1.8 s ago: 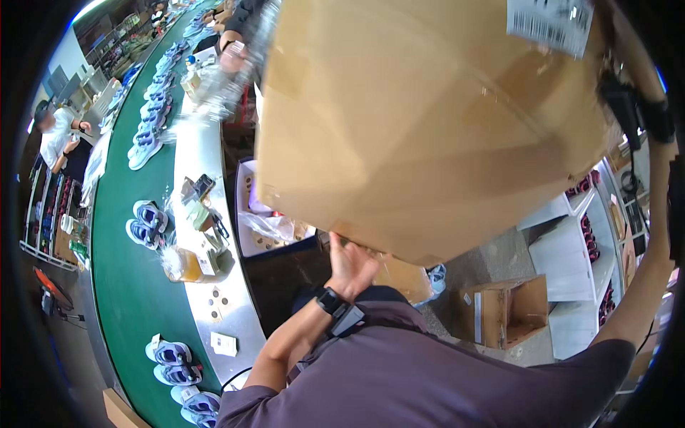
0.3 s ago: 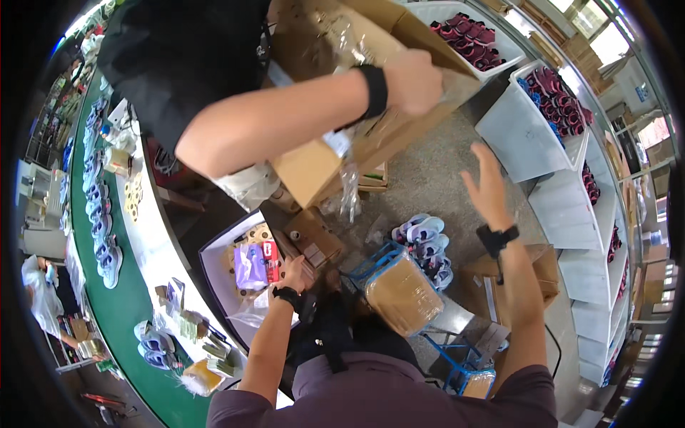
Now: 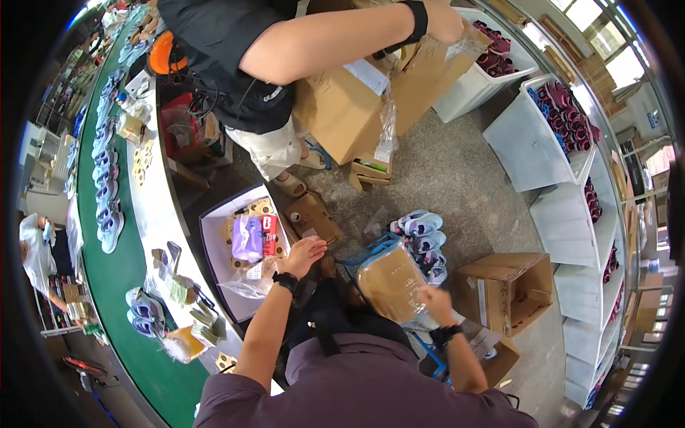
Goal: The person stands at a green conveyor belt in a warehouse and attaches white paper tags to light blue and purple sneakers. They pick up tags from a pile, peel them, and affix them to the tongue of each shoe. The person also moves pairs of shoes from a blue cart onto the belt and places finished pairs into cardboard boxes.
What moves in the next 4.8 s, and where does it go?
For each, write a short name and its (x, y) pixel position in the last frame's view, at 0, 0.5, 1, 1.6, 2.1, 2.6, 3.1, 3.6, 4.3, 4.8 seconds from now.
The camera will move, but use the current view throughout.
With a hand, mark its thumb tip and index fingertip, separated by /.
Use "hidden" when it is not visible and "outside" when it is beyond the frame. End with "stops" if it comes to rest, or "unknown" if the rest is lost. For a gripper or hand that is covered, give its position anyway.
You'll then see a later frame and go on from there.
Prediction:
white and green barcode tag: (245, 393) (245, 393) (245, 393) (250, 376) (250, 376) (233, 380) (228, 363) (206, 360) (178, 335) (168, 342)
brown tag with round black logo: hidden hidden (228, 365) (232, 354) (226, 344) (208, 356) (217, 365) (194, 358) hidden hidden
left hand: (311, 239)/(317, 239) (305, 353)/(306, 348) (258, 381)/(263, 378) (249, 375)/(253, 379) (248, 378)/(250, 380) (230, 382)/(229, 380) (228, 364)/(228, 363) (205, 359)/(202, 355) (176, 334)/(174, 330) (162, 341)/(159, 337)
right hand: (420, 295)/(420, 290) (377, 337)/(380, 323) (294, 338)/(297, 335) (235, 341)/(224, 331) (232, 338)/(229, 331) (211, 339)/(210, 340) (228, 354)/(228, 352) (173, 305)/(174, 302) (153, 319)/(156, 316) (124, 288)/(125, 289)

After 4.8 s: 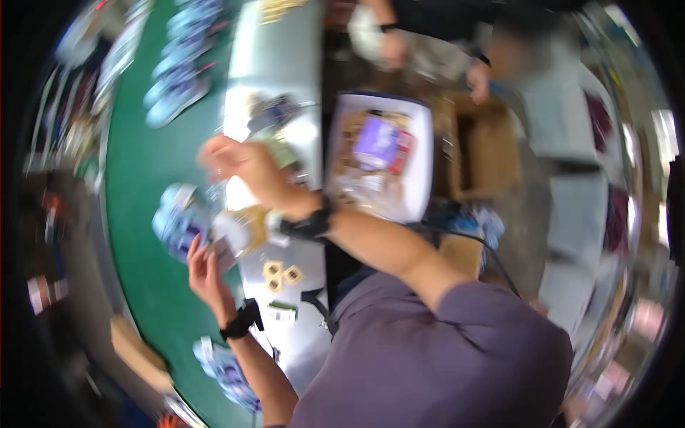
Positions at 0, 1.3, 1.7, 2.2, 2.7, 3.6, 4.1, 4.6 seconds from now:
pair of light blue sneakers: (177, 98) (177, 98) (177, 98) (177, 98) (177, 98) (190, 140) (200, 209) (200, 209)
white and green barcode tag: (222, 255) (195, 242) (193, 234) (195, 226) (179, 168) (201, 128) hidden hidden
brown tag with round black logo: hidden (176, 246) (172, 245) (171, 237) (166, 168) hidden hidden hidden
left hand: (212, 252)/(208, 245) (204, 246)/(197, 247) (207, 243)/(192, 244) (208, 234)/(192, 235) (203, 181)/(195, 171) (217, 147)/(209, 149) (176, 155)/(173, 154) (181, 164)/(181, 162)
right hand: (210, 160)/(207, 161) (203, 235)/(199, 232) (205, 226)/(201, 222) (204, 218)/(199, 216) (200, 153)/(196, 151) (190, 119)/(184, 120) (191, 133)/(192, 134) (184, 153)/(185, 154)

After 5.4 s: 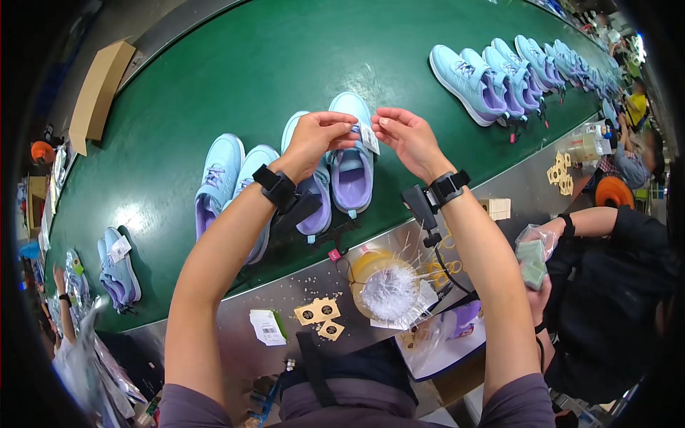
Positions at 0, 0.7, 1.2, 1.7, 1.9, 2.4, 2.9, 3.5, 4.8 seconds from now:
white and green barcode tag: (368, 137) (361, 149) (354, 157) (333, 172) stops
white and green barcode tag: hidden hidden (269, 326) (269, 326) (269, 326) (271, 322) (272, 319) (339, 360) (443, 299)
left hand: (349, 122)/(354, 122) (352, 131)/(345, 116) (343, 138)/(339, 121) (324, 147)/(319, 121) (264, 205)/(272, 212) (267, 312)/(258, 313) (264, 306)/(257, 305) (324, 344)/(324, 341) (411, 290)/(422, 281)
right hand: (384, 117)/(376, 113) (361, 122)/(357, 117) (351, 132)/(348, 124) (357, 122)/(357, 118) (411, 237)/(407, 220) (333, 331)/(339, 319) (339, 327)/(343, 323) (349, 340)/(345, 331) (499, 294)/(497, 291)

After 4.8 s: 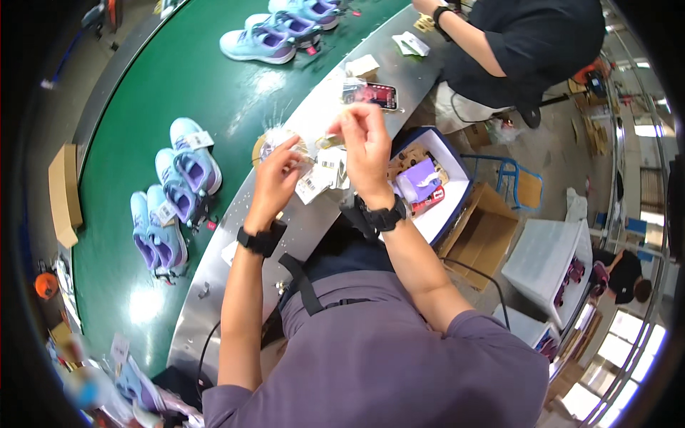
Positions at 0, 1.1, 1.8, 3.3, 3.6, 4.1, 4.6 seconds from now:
pair of light blue sneakers: (262, 41) (262, 41) (262, 41) (212, 115) (194, 150) stops
white and green barcode tag: (301, 156) (321, 159) (362, 123) hidden hidden (217, 96) (213, 101)
left hand: (294, 170)/(297, 157) (319, 164)/(313, 155) (341, 136)/(350, 123) (229, 98)/(222, 98) (222, 102)/(222, 100) (210, 102)/(212, 101) (199, 101)/(202, 97)
right hand: (343, 119)/(343, 118) (332, 161)/(335, 139) (366, 125)/(366, 121) (262, 77)/(260, 80) (232, 91)/(232, 94) (214, 86)/(212, 82) (205, 91)/(205, 89)

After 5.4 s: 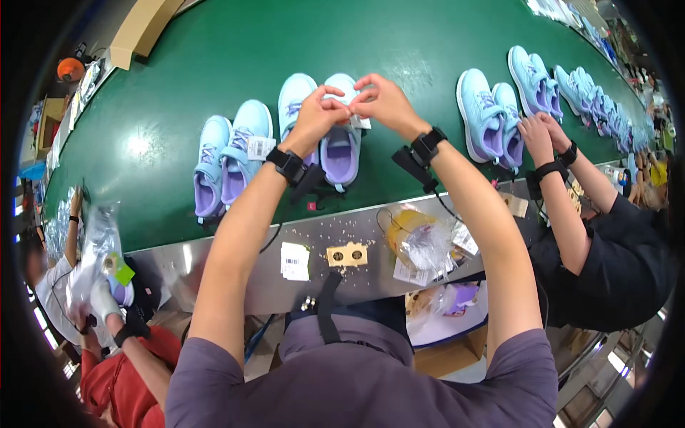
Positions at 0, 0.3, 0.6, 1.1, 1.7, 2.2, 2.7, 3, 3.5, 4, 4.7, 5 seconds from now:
white and green barcode tag: (294, 261) (294, 261) (294, 261) (289, 252) (349, 300) (370, 273) (462, 256) (459, 262) (464, 278) (474, 276) (484, 271) (492, 263)
brown tag with round black logo: (337, 256) (337, 256) (337, 256) (340, 252) (355, 280) hidden hidden hidden hidden hidden hidden hidden
left hand: (349, 110)/(346, 96) (324, 132)/(318, 117) (285, 238)/(275, 242) (280, 249)/(282, 247) (335, 281)/(340, 275) (372, 267)/(379, 265) (446, 261)/(451, 260) (444, 272)/(454, 274) (458, 266)/(458, 252) (469, 265)/(468, 255) (480, 264)/(479, 254) (481, 259)/(484, 255)
right hand: (355, 105)/(354, 91) (395, 130)/(393, 109) (356, 307)/(353, 303) (344, 250)/(347, 247) (360, 297)/(364, 291) (476, 262)/(479, 259) (470, 265)/(476, 264) (506, 283)/(503, 285) (483, 282)/(485, 283) (491, 269)/(492, 261) (491, 265)/(500, 254) (496, 260)/(500, 250)

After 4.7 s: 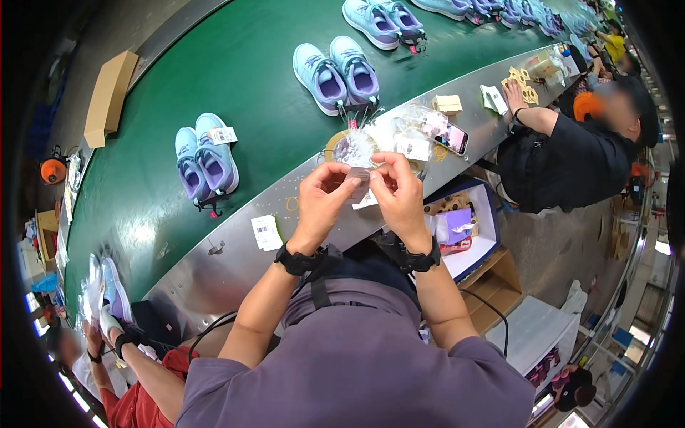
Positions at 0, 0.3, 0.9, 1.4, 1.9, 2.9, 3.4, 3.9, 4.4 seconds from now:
pair of light blue sneakers: (336, 75) (336, 75) (336, 75) (335, 65) (300, 78) (245, 87) stops
pair of light blue sneakers: (383, 21) (383, 21) (383, 21) (383, 21) (366, 29) (318, 73) stops
white and green barcode tag: (359, 183) (368, 172) (363, 113) (432, 43) (418, 44) (357, 74) (349, 70) (340, 67) (335, 70)
left hand: (357, 179)/(353, 170) (363, 175)/(362, 169) (360, 130)/(364, 120) (364, 97)/(364, 92) (332, 117)/(318, 113) (333, 65)/(335, 65) (332, 62)/(332, 61) (327, 61)/(327, 59) (325, 59)/(324, 57)
right hand: (375, 175)/(377, 159) (380, 167)/(378, 154) (374, 108)/(372, 106) (428, 34)/(433, 36) (383, 53)/(392, 49) (350, 60)/(350, 60) (340, 63)/(339, 64) (336, 53)/(335, 50) (332, 53)/(328, 53)

